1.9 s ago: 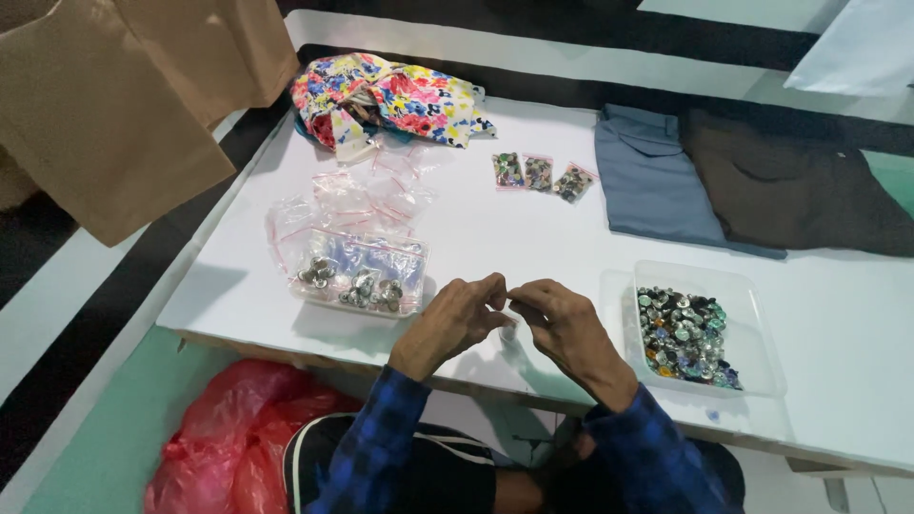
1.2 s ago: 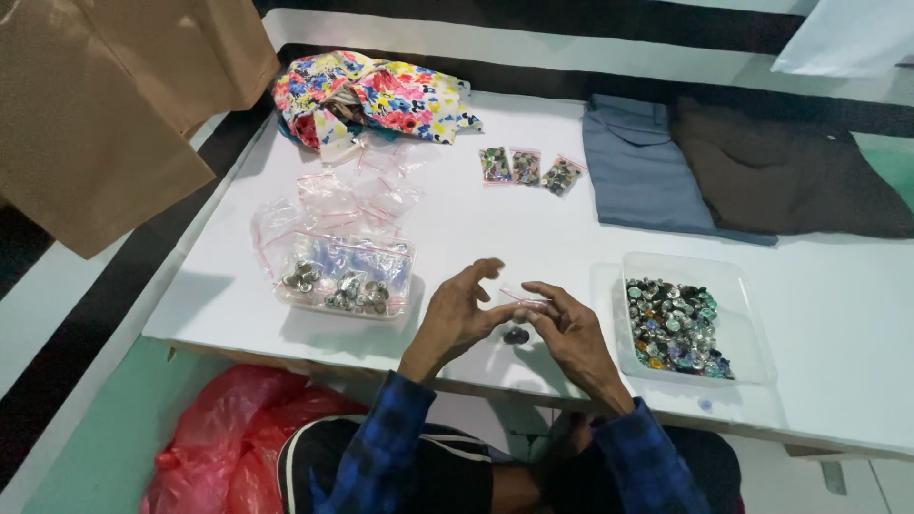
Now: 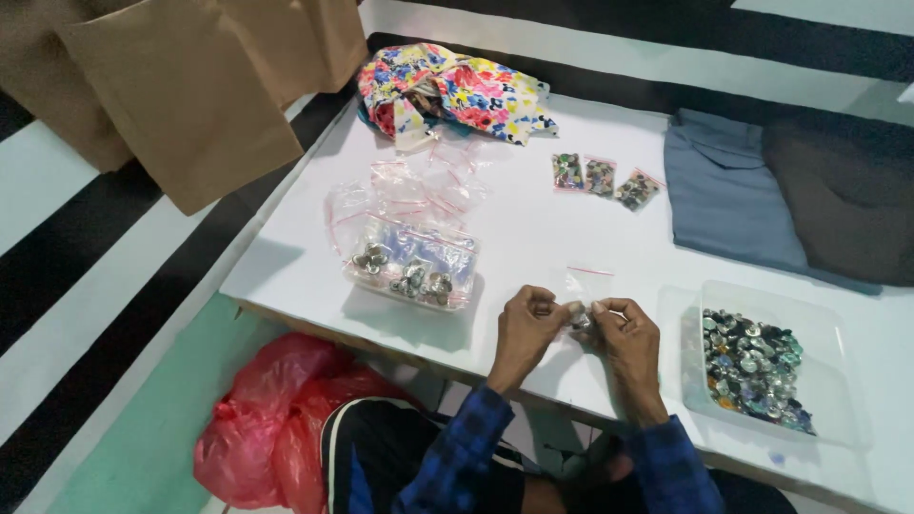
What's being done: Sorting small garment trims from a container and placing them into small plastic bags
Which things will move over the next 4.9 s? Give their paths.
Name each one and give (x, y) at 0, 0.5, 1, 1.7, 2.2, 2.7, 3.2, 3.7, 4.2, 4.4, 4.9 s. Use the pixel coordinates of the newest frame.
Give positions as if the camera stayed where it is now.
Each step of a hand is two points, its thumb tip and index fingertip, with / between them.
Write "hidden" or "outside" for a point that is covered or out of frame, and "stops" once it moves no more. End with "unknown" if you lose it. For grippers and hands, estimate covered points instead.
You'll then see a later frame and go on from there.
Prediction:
small zip bag of metal buttons: (584, 307) (566, 299) (475, 271) (434, 275) (435, 275) stops
left hand: (574, 308)/(552, 302) (547, 313)/(538, 314) (462, 283)/(453, 263) (420, 267)/(396, 256) (425, 275)/(401, 260) (426, 273)/(402, 256) (435, 276)/(416, 257) (660, 328)/(666, 316) (698, 367)/(747, 328) (698, 365)/(732, 336) (736, 335)/(749, 336)
right hand: (597, 304)/(597, 305) (574, 303)/(575, 304) (493, 254)/(492, 252) (428, 238)/(445, 206) (418, 247)/(406, 220) (420, 246)/(417, 219) (438, 238)/(439, 211) (712, 284)/(708, 290) (750, 347)/(745, 330) (765, 364)/(760, 343) (784, 363)/(778, 359)

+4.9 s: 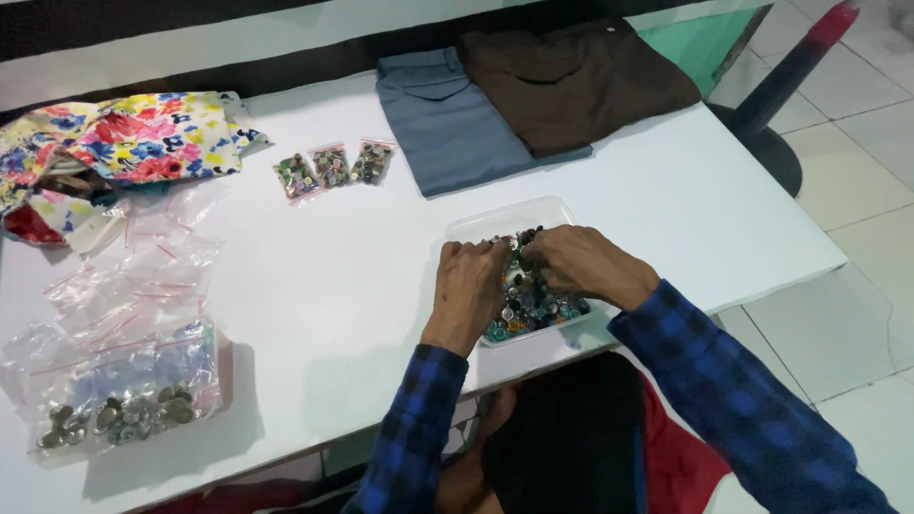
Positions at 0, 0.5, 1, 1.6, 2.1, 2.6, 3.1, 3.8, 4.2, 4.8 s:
few dark metal buttons: hidden hidden hidden hidden (521, 259) (523, 261) (419, 279) (374, 318) (372, 320) (364, 329)
left hand: (497, 267)/(508, 260) (508, 284)/(512, 257) (509, 272)/(519, 258) (519, 285)/(523, 270) (518, 277)/(521, 264) (518, 274)/(522, 260) (405, 297)/(397, 285) (356, 336)/(351, 328) (356, 338)/(343, 314) (348, 329)/(339, 312)
right hand: (543, 267)/(541, 264) (522, 268)/(515, 267) (548, 278)/(540, 281) (534, 273)/(525, 275) (533, 252)/(519, 261) (528, 273)/(520, 257) (412, 292)/(397, 272) (367, 324)/(356, 319) (362, 336)/(349, 319) (361, 359)/(351, 329)

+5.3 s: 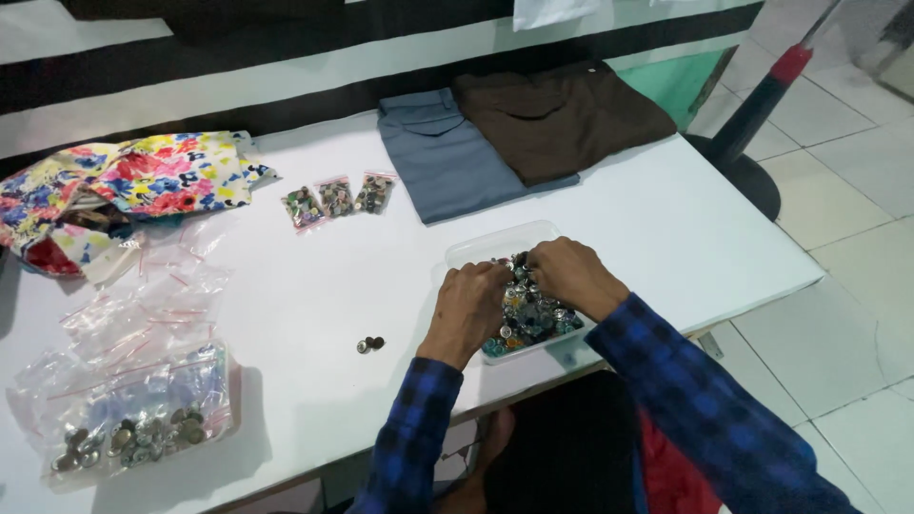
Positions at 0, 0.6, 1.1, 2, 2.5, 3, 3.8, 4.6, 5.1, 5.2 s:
left hand: (498, 287)/(512, 282) (509, 293)/(514, 269) (510, 297)/(518, 289) (504, 295)/(517, 288) (501, 301)/(512, 291) (499, 298)/(512, 290) (511, 294)/(520, 279) (517, 290)/(523, 276) stops
right hand: (537, 273)/(532, 268) (541, 267)/(533, 267) (529, 286)/(520, 279) (541, 281)/(531, 262) (545, 257)/(534, 261) (530, 280)/(530, 281) (526, 287)/(524, 294) (531, 285)/(516, 288) (533, 269)/(526, 275) (533, 270)/(522, 271)

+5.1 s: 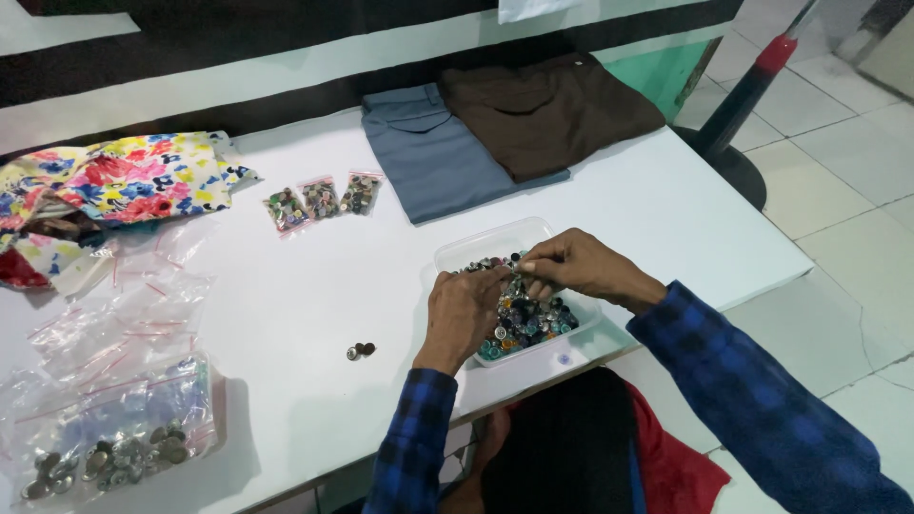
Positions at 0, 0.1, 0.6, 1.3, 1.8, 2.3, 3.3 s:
right hand: (522, 269)/(514, 275) (521, 270)/(510, 271) (530, 262)/(520, 261) (517, 264)/(510, 266) (532, 255)/(525, 255) (527, 267)/(528, 266) (522, 265)/(511, 258)

